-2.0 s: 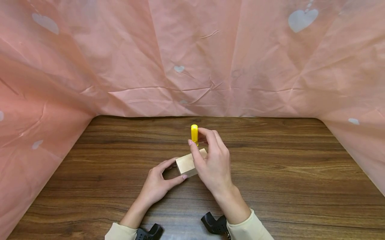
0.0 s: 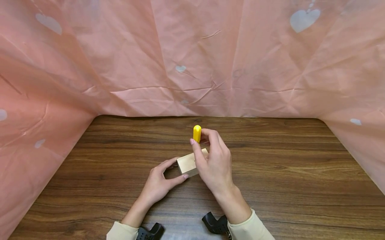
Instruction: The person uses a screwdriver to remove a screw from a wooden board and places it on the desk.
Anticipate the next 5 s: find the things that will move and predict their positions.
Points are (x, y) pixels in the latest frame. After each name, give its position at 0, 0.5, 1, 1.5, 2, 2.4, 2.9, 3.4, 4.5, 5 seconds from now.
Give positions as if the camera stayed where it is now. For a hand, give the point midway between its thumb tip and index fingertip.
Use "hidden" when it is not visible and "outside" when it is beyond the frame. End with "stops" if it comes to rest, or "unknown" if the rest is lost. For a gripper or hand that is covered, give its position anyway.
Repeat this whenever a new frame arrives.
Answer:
right hand: (199, 136) (199, 136) (198, 136) (202, 134) (201, 134) (204, 130) (203, 133) (202, 134) (204, 132) (205, 132)

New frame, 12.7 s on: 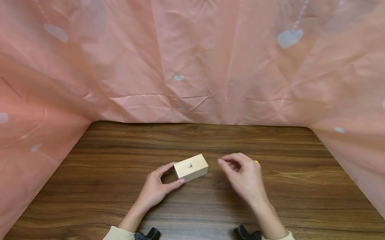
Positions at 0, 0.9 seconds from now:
small metal screw: (190, 165) (208, 161)
right hand: (225, 161) (213, 153)

